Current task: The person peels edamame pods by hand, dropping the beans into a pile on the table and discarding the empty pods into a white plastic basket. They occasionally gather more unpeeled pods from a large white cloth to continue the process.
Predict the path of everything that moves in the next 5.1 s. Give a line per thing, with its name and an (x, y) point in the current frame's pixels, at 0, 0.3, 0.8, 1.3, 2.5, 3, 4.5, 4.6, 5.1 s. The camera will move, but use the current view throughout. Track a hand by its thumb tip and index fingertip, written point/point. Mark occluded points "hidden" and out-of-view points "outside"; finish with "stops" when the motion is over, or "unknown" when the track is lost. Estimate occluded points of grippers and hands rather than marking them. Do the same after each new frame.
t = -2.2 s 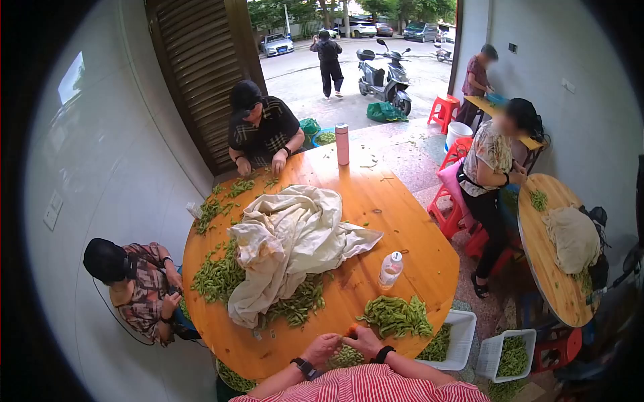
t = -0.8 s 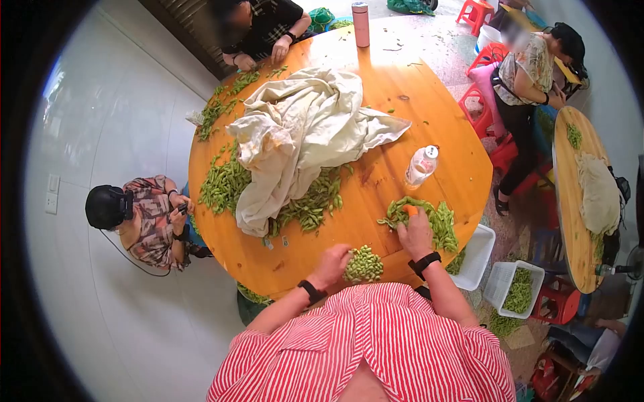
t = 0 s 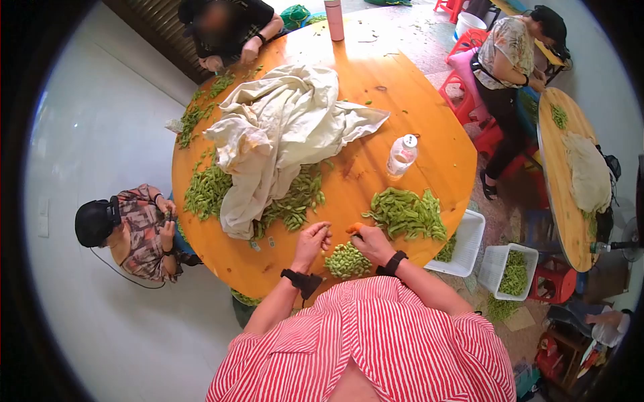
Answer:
green edamame pod: (327, 228) (346, 237) (350, 239) (350, 245) (347, 244) (353, 244) hidden hidden hidden
green edamame pod: hidden hidden hidden hidden hidden hidden (319, 207) (318, 213) (333, 228)
left hand: (324, 228)/(328, 226) (343, 238)/(344, 236) (348, 243)/(345, 241) (345, 244)/(345, 242) (343, 238)/(348, 243) (340, 251)/(341, 254) (326, 219)/(321, 208) (323, 222)/(318, 212) (330, 228)/(330, 229)
right hand: (354, 236)/(351, 230) (355, 237)/(352, 231) (355, 239)/(354, 234) (355, 244)/(351, 240) (350, 243)/(351, 238) (357, 248)/(358, 244) (365, 242)/(365, 240) (363, 243)/(363, 240) (356, 235)/(354, 230)

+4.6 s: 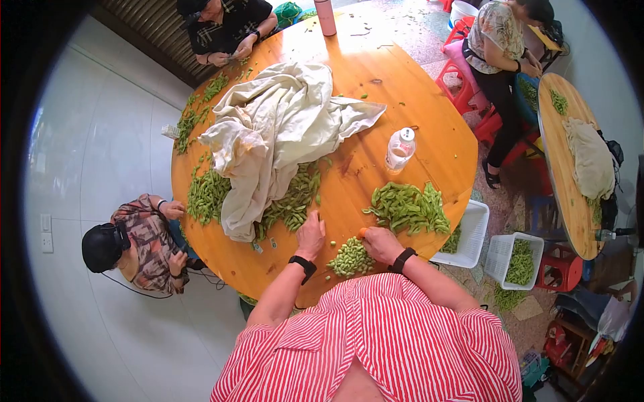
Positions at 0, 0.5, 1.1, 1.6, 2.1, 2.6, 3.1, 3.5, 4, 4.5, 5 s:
green edamame pod: (318, 212) (334, 226) (349, 230) (353, 233) (354, 237) (352, 239) (351, 236) (351, 234) (352, 239) stops
left hand: (324, 220)/(318, 211) (331, 227)/(330, 227) (345, 232)/(347, 231) (350, 236)/(350, 234) (351, 237)/(352, 237) (348, 239)/(351, 239) (348, 234)/(351, 234) (344, 231)/(349, 231) (349, 238)/(353, 240) (348, 248)/(343, 245) (354, 241)/(354, 241)
right hand: (364, 240)/(365, 237) (357, 232)/(355, 227) (359, 231)/(357, 226) (359, 232)/(358, 229) (360, 235)/(358, 232) (357, 236)/(356, 235) (356, 238)/(353, 240) (360, 234)/(358, 235) stops

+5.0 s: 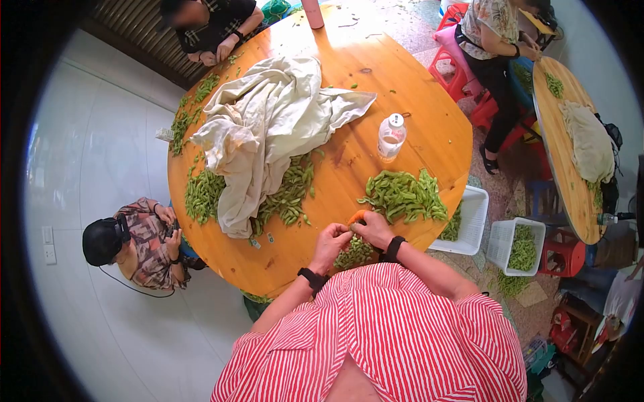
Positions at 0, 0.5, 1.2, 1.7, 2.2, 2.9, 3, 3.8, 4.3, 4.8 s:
green edamame pod: (351, 230) (379, 199) hidden hidden hidden hidden hidden hidden hidden hidden
green edamame pod: hidden hidden (334, 224) (346, 228) (347, 231) (347, 230) (348, 231) stops
left hand: (349, 232)/(350, 232) (340, 242)/(336, 240) (335, 225)/(334, 222) (346, 229)/(344, 227) (347, 234)/(344, 230) (347, 233)/(346, 227) (346, 232)/(345, 228) (345, 234)/(344, 231) (346, 230)/(346, 231) (346, 234)/(349, 233)
right hand: (354, 225)/(354, 222) (383, 201)/(380, 191) (354, 226)/(348, 221) (353, 226)/(351, 222) (354, 230)/(356, 229) (353, 230)/(355, 229) (353, 229)/(354, 227) (352, 229)/(350, 229) (352, 228)/(349, 231) (353, 235)/(355, 233)

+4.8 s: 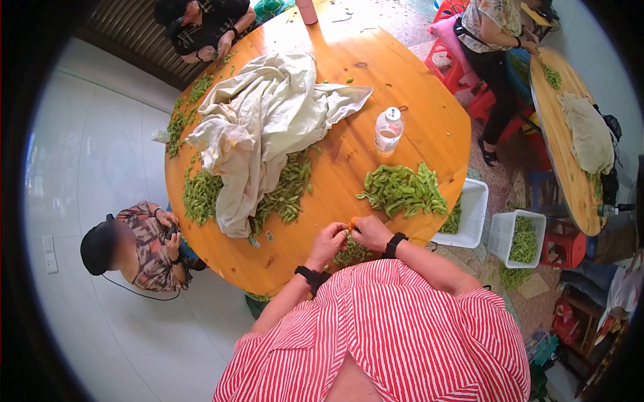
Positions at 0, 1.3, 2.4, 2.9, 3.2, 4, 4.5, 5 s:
green edamame pod: (349, 232) (377, 195) hidden hidden hidden hidden hidden hidden
green edamame pod: hidden hidden hidden (301, 211) (311, 214) (343, 223) (348, 225) (348, 225)
left hand: (346, 231)/(349, 229) (332, 245)/(332, 240) (295, 218)/(289, 214) (297, 209)/(300, 211) (310, 216)/(309, 212) (340, 223)/(342, 220) (344, 226)/(345, 226) (343, 228)/(344, 227)
right hand: (353, 231)/(355, 229) (380, 195)/(381, 189) (356, 233)/(352, 230) (354, 223)/(352, 220) stops

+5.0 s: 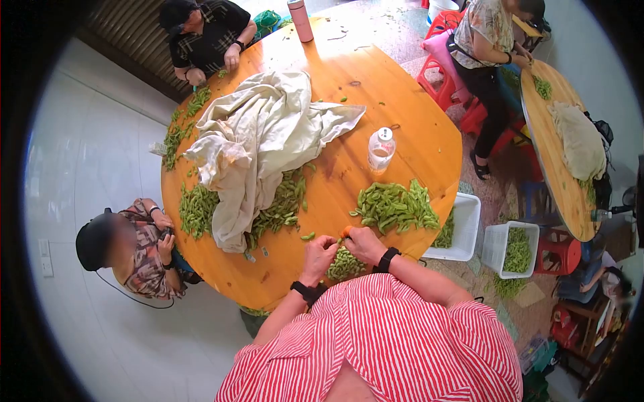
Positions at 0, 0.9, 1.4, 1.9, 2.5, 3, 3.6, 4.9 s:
left hand: (336, 244)/(336, 243) (336, 247)/(340, 249) (338, 246)/(340, 251) (336, 245)/(340, 250) (337, 245)/(341, 247) (340, 251)/(347, 251) (340, 250)/(347, 248) (340, 255)/(341, 254)
right hand: (347, 239)/(345, 235) (345, 246)/(344, 243) (346, 247)/(345, 246) (341, 245)/(343, 243) (342, 251)/(342, 245) (342, 254)/(342, 249) (342, 253)/(343, 247) (352, 240)/(351, 236)

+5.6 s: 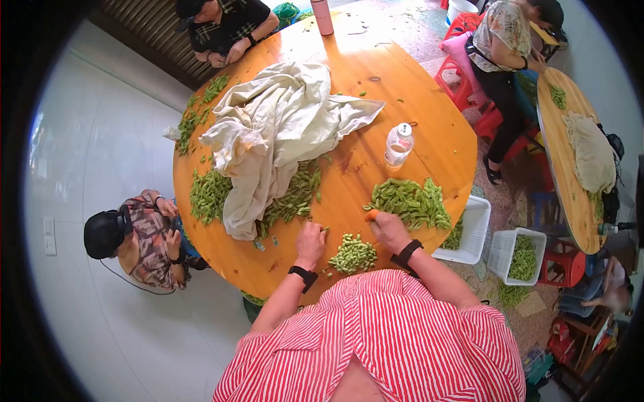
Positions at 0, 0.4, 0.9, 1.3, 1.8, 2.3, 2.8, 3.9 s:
green edamame pod: (325, 229) (350, 232) (352, 234) (353, 237) (350, 244) (350, 244) (354, 239) (351, 237)
left hand: (323, 232)/(321, 227) (349, 235)/(351, 234) (351, 238)/(351, 238) (351, 240)/(353, 241) (348, 242)/(348, 249) (347, 241)/(348, 247) (350, 237)/(351, 239) (352, 239)/(353, 238)
right hand: (373, 221)/(370, 216) (357, 232)/(355, 227) (358, 232)/(357, 230) (359, 235)/(360, 235) stops

